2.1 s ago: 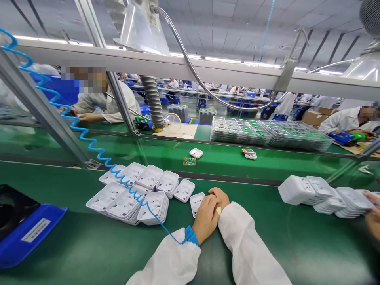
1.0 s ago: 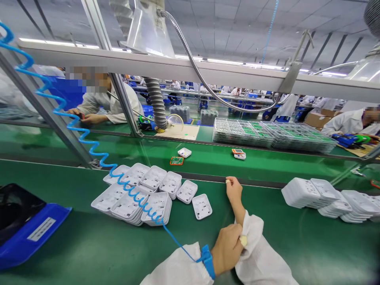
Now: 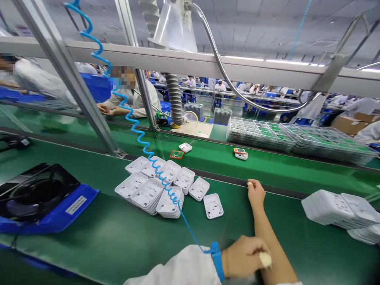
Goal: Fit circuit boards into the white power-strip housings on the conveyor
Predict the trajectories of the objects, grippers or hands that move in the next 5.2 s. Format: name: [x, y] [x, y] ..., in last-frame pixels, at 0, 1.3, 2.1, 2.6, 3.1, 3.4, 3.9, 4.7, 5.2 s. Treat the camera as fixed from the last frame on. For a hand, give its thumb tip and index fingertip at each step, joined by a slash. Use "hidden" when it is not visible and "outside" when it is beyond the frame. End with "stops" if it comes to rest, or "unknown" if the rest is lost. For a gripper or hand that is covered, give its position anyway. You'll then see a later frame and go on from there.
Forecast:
left hand: [272, 261]/[271, 264] [227, 153]/[227, 152] [218, 151]/[216, 149] [220, 156]/[219, 154] unknown
right hand: [250, 183]/[248, 180] [215, 207]/[214, 190] [216, 231]/[213, 229] [208, 256]/[209, 259] outside [239, 230]/[232, 229] [238, 183]/[235, 181] [235, 183]/[233, 181] [236, 180]/[232, 178]

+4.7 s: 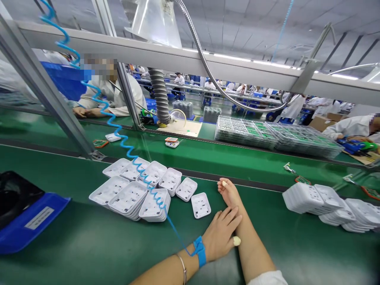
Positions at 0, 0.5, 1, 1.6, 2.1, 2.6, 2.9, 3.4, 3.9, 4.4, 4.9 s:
green circuit board with orange frame and wires: [303, 180] [303, 180] [303, 180] [303, 180] [303, 180] [243, 192] [223, 196] [232, 221] [220, 218] [211, 219] [208, 220]
left hand: [238, 241]/[244, 217] [236, 241]/[243, 218] [234, 240]/[243, 217] [235, 243]/[240, 223] [237, 229]/[238, 226] [237, 233]/[238, 223] [226, 223]/[232, 207] [253, 243]/[252, 241] [233, 218]/[236, 214] [231, 219]/[232, 218] [229, 218]/[231, 222]
right hand: [222, 181]/[221, 180] [223, 179]/[219, 176] [220, 187]/[217, 183] [231, 174]/[230, 173] [251, 160]/[257, 157] unknown

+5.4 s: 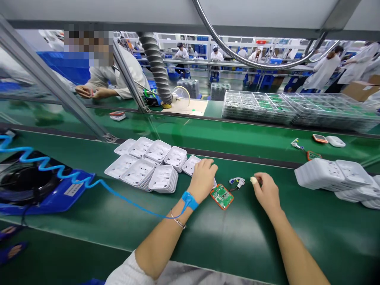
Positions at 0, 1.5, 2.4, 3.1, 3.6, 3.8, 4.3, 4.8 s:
green circuit board with orange frame and wires: [221, 196] [221, 196] [221, 196] [241, 194] [240, 195] [239, 195] [233, 202] [227, 211]
green circuit board with orange frame and wires: [313, 156] [313, 156] [256, 160] [247, 180] stops
white plastic housing: [212, 182] [222, 200] [219, 191] [218, 193] [217, 193] [216, 194] [213, 189] [215, 192]
left hand: [214, 175]/[218, 172] [223, 191]/[225, 187] [218, 184]/[223, 183] [217, 182]/[223, 181] [217, 182]/[223, 180] [217, 183]/[222, 181] [210, 180]/[216, 175] [216, 185]/[225, 181]
right hand: [251, 180]/[252, 179] [233, 185]/[230, 184] [259, 162]/[259, 163] [224, 190]/[223, 191] [224, 192]/[222, 194] [223, 192]/[221, 195] [223, 193]/[221, 192] [223, 196]/[220, 185]

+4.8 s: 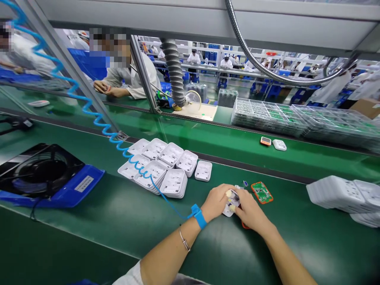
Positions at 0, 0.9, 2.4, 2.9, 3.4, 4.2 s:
green circuit board with orange frame and wires: [245, 224] [229, 149] [177, 134] stops
green circuit board with orange frame and wires: [262, 192] [262, 192] [237, 231] [232, 221] [232, 221] [228, 221]
white plastic housing: [232, 203] [235, 137] [191, 133] stops
left hand: [229, 194]/[238, 190] [220, 187]/[224, 181] [237, 206]/[237, 204] [233, 203]/[234, 200] [233, 204]/[234, 203] [228, 193]/[228, 187]
right hand: [234, 205]/[231, 193] [242, 145]/[245, 142] [237, 183]/[235, 185] [243, 199]/[239, 201] [245, 200]/[239, 202] [245, 192]/[241, 184]

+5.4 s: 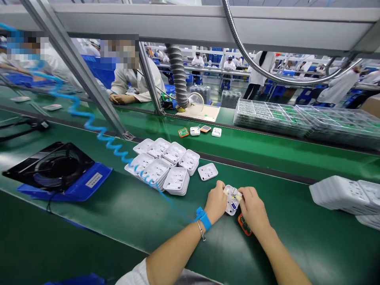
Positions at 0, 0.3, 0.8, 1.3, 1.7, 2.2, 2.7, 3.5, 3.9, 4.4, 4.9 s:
green circuit board with orange frame and wires: [244, 224] [246, 225] [241, 219] [253, 203] [252, 202] [253, 201] [253, 201] [245, 202] [242, 202] [241, 223] [238, 149]
white plastic housing: [232, 199] [233, 202] [231, 200] [232, 199] [231, 199] [232, 198] [231, 199] [229, 197] [233, 199] [227, 196] [248, 140]
left hand: [223, 194]/[227, 188] [228, 201]/[234, 191] [227, 194]/[230, 190] [227, 190]/[230, 190] [226, 190]/[229, 190] [227, 190]/[230, 189] [227, 192]/[229, 188] [223, 189]/[228, 184] [228, 192]/[235, 186] [226, 188]/[233, 187] [219, 183]/[222, 178]
right hand: [242, 197]/[237, 193] [242, 198]/[235, 197] [240, 196]/[239, 191] [233, 200]/[231, 201] [234, 198]/[232, 200] [234, 199]/[232, 201] [234, 199]/[232, 201] [232, 201]/[234, 204] [235, 198]/[238, 192] [232, 201]/[230, 196] [255, 145]/[259, 142]

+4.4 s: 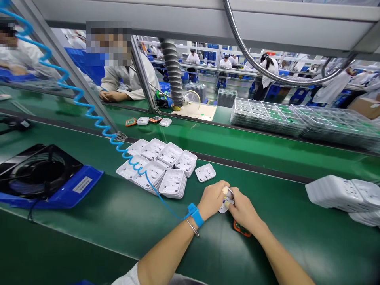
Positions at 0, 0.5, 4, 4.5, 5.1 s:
green circuit board with orange frame and wires: [241, 228] [236, 149] [198, 126] stops
white plastic housing: [226, 200] [245, 140] [210, 127] stops
left hand: [224, 190]/[231, 188] [216, 185]/[219, 179] [244, 214]/[253, 202] stops
right hand: [230, 203]/[228, 198] [252, 145]/[257, 142] [223, 180]/[225, 174] [224, 181]/[223, 178] [226, 182]/[223, 179]

